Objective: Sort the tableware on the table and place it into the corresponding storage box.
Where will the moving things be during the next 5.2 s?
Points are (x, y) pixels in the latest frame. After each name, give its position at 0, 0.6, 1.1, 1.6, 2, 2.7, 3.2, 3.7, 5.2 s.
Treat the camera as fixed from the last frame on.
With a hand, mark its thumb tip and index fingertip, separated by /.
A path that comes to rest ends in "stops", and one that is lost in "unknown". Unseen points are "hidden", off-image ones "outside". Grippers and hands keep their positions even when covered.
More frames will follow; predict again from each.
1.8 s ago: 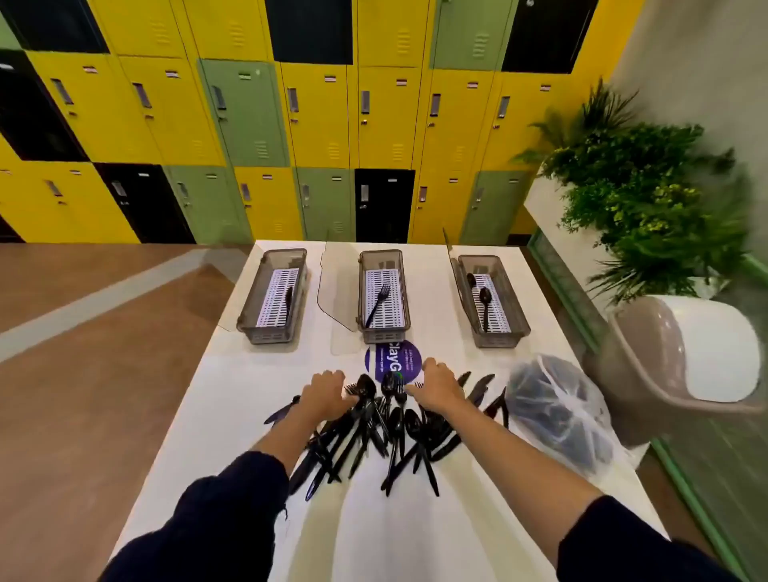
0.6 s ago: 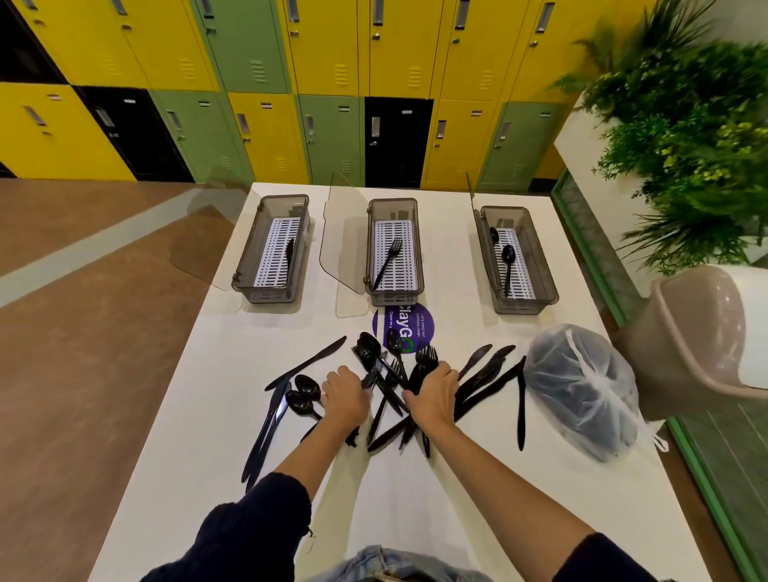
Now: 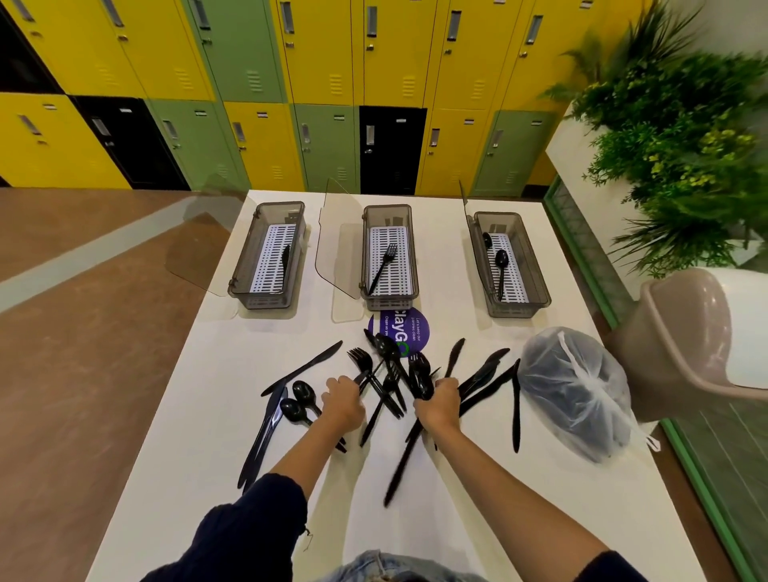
bunch of black plastic cutlery: (364, 382) (365, 386) (381, 393) (379, 399) (380, 394) (388, 393) (387, 377) (386, 370) (292, 351)
bunch of black plastic knives: (482, 382) (482, 382) (482, 382) (482, 382) (473, 390) (458, 396) (417, 402) hidden hidden
bunch of black forks and spoons: (421, 384) (430, 374) (417, 367) (414, 367) hidden hidden hidden hidden hidden
black plastic knife: hidden hidden hidden hidden hidden hidden hidden (442, 402) (330, 309)
left hand: (350, 399)/(343, 386) (380, 362)/(373, 364) (413, 354)/(405, 356) (415, 384)/(408, 394) (410, 381)/(405, 393) (406, 385)/(404, 393) (415, 354)/(415, 366) (394, 345)/(404, 356) (302, 324)/(309, 333)
right hand: (419, 404)/(436, 389) (421, 369)/(421, 370) (411, 340)/(395, 346) (420, 330)/(397, 357) (462, 377)/(505, 396) (453, 396)/(466, 387) (400, 385)/(400, 393) (407, 358)/(405, 373) (318, 266)/(323, 280)

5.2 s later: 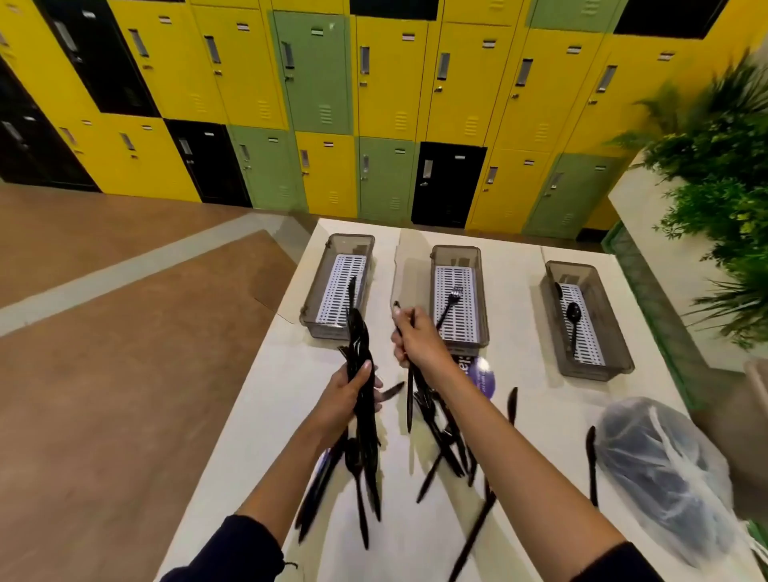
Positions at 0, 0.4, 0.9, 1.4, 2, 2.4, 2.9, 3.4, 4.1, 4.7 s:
bunch of black plastic cutlery: (362, 390) (310, 343) (314, 329) (320, 332) (312, 327) (306, 334) (307, 329) (301, 338) (372, 356) (498, 390)
black plastic knife: (408, 354) (353, 289) (338, 286) (332, 278) hidden hidden hidden hidden hidden hidden
black plastic knife: hidden hidden hidden (322, 313) (335, 283) (346, 263) (330, 265) hidden hidden hidden
black plastic knife: hidden hidden hidden hidden hidden hidden (307, 300) (326, 284) (330, 292) hidden
black plastic spoon: hidden hidden hidden hidden hidden hidden hidden hidden (406, 309) (542, 356)
left hand: (373, 364)/(378, 373) (318, 326)/(325, 329) (320, 313)/(331, 322) (325, 314)/(338, 320) (317, 310)/(327, 316) (311, 314)/(319, 320) (310, 306)/(317, 310) (312, 317)/(315, 323) (396, 336)/(394, 345) (518, 389)/(517, 368)
right hand: (396, 308)/(400, 322) (347, 260)/(340, 261) (330, 258)/(345, 260) (321, 303)/(323, 313) (337, 266)/(339, 274) (346, 239)/(351, 246) (310, 286)/(316, 298) (336, 254)/(347, 258) (406, 291)/(396, 289) (552, 338)/(543, 325)

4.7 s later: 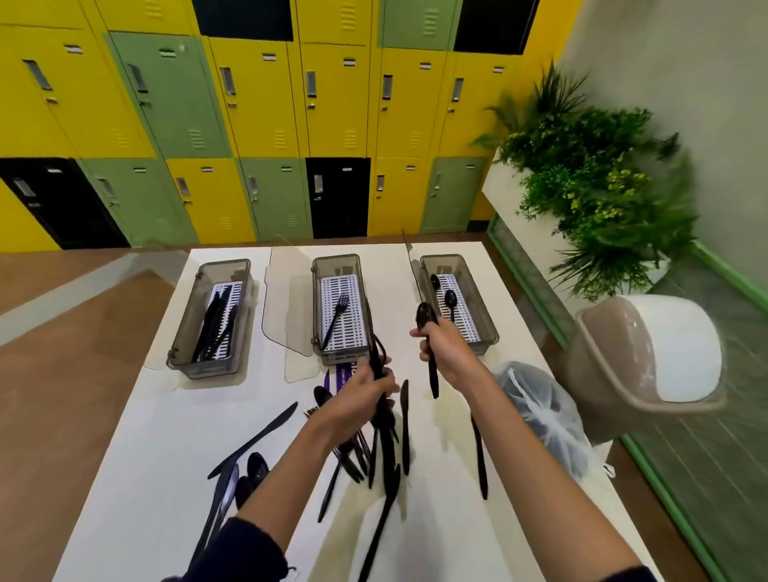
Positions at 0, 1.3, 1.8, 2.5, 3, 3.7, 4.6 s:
bunch of black plastic cutlery: (380, 390) (401, 390) (365, 397) (323, 408) (320, 419) (251, 420) (212, 324)
black plastic spoon: (430, 346) (459, 314) stops
black plastic fork: hidden (400, 362) (393, 342) (332, 325) stops
left hand: (398, 385)/(395, 365) (418, 363)/(420, 357) (377, 367)/(379, 362) (331, 366)/(334, 364) (335, 380)/(342, 371) (251, 376)/(267, 374) (199, 277)/(209, 294)
right hand: (424, 329)/(416, 318) (451, 303)/(446, 313) (388, 317)/(387, 324) (333, 299)/(338, 311) (336, 297)/(342, 299) (251, 350)/(260, 345) (223, 278)/(227, 281)

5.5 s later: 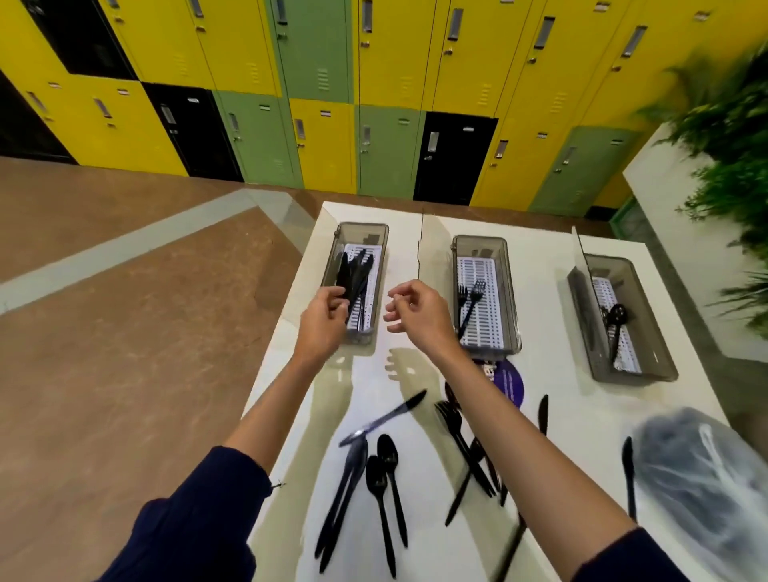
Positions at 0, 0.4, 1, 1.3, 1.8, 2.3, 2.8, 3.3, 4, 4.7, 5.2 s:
bunch of black spoons and knives: (364, 490) (375, 488) (382, 481) (387, 472) (377, 423) (376, 418) (400, 423) (442, 449) (443, 456) (442, 458) (435, 469)
black plastic knife: (510, 552) (510, 552) (506, 559) (513, 560) (478, 506) hidden hidden hidden hidden hidden hidden
bunch of black forks and spoons: (468, 446) (468, 446) (468, 446) (468, 446) (475, 438) (478, 440) (480, 445) (484, 479) (497, 509) (498, 484) (448, 475)
left hand: (342, 306)/(343, 294) (380, 456)/(346, 434) (388, 509)/(366, 494) (404, 562)/(393, 507) (384, 437)/(382, 430) (398, 441)/(380, 427) (409, 428)/(405, 435) (470, 428)/(465, 457) (479, 431)/(475, 445) (460, 441)/(460, 468) (450, 454)/(451, 435)
right hand: (402, 298)/(392, 297) (475, 442)/(469, 437) (519, 530)/(535, 516) (533, 528)/(539, 513) (477, 445)/(514, 439) (481, 462)/(501, 450) (490, 477)/(494, 458) (485, 479)/(485, 478) (491, 499)/(483, 502) (495, 472)/(484, 467) (451, 445)/(432, 441)

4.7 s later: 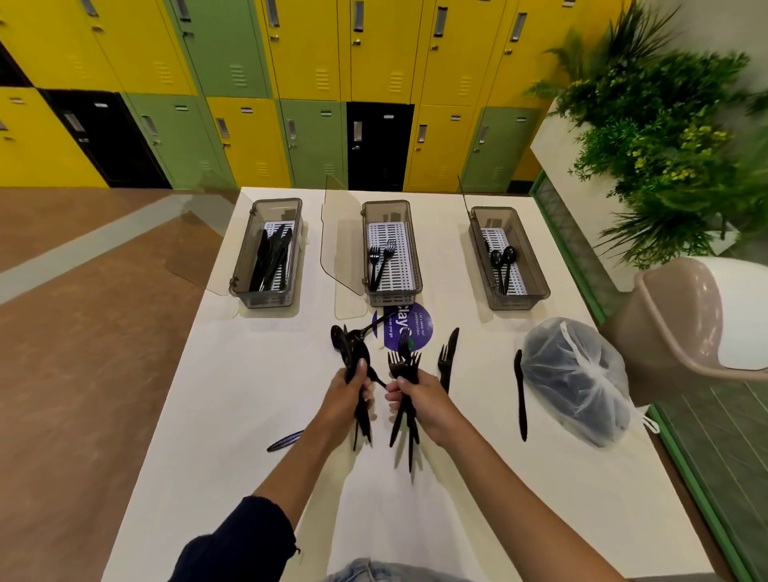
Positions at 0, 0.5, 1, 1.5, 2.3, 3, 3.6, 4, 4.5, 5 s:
bunch of black spoons and knives: (358, 382) (353, 393) (317, 393) (277, 377) (276, 380) (314, 396) (344, 396) (384, 383) (414, 386) (392, 379)
black plastic knife: (288, 440) (288, 440) (288, 440) (288, 440) (288, 440) (292, 419) (348, 422) (448, 389) hidden hidden
bunch of black forks and spoons: (406, 394) (364, 395) hidden hidden hidden hidden hidden hidden hidden hidden
handful of black plastic cutlery: hidden hidden (364, 329) (370, 335) (354, 350) (442, 357) (456, 367) (479, 378) (519, 389) (453, 376)
left hand: (366, 361)/(368, 382) (355, 369)/(362, 360) (331, 374)/(336, 369) (284, 350)/(293, 369) (288, 365)/(290, 386) (324, 438)/(312, 415) (356, 412)/(336, 420) (400, 379)/(400, 389) (431, 385)/(427, 392) (425, 377)/(405, 388)
right hand: (399, 381)/(389, 378) (358, 364)/(348, 369) (349, 338)/(347, 342) (386, 348)/(372, 328) (357, 355)/(357, 356) (433, 361)/(449, 364) (461, 388)/(471, 373) (487, 403)/(492, 383) (517, 406)/(534, 400) (445, 386)/(445, 373)

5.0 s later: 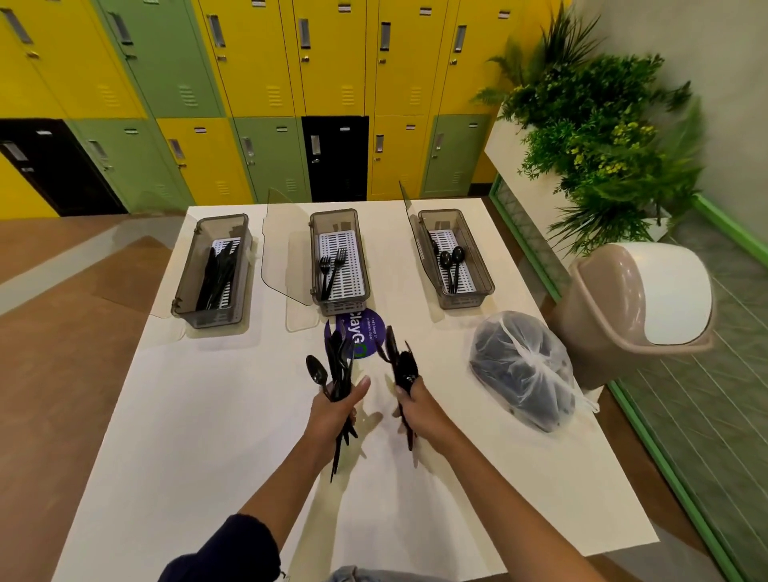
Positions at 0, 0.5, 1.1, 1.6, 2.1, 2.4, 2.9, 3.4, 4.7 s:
bunch of black spoons and knives: (338, 386) (337, 379) (313, 361) (358, 329) (373, 323) (374, 329) (340, 341) (321, 349) (323, 339)
handful of black plastic cutlery: (403, 378) (364, 401) hidden hidden hidden hidden hidden hidden hidden
black plastic spoon: hidden hidden (366, 378) (471, 281) (446, 270) stops
black plastic fork: hidden hidden hidden hidden hidden (402, 348) (391, 364) (371, 337) (336, 264)
left hand: (371, 381)/(352, 394) (361, 368)/(361, 364) (337, 344)/(332, 345) (385, 321)/(380, 316) (402, 320)/(395, 312) (402, 321)/(400, 317) (359, 331)/(365, 328) (346, 348)/(347, 337) (346, 340)/(349, 330)
right hand: (396, 388)/(397, 375) (347, 398)/(338, 403) (358, 364)/(336, 381) (466, 296)/(461, 293) (461, 267)/(458, 268) (424, 316)/(421, 333) (383, 352)/(380, 362) (358, 333)/(353, 336) (324, 251)/(324, 261)

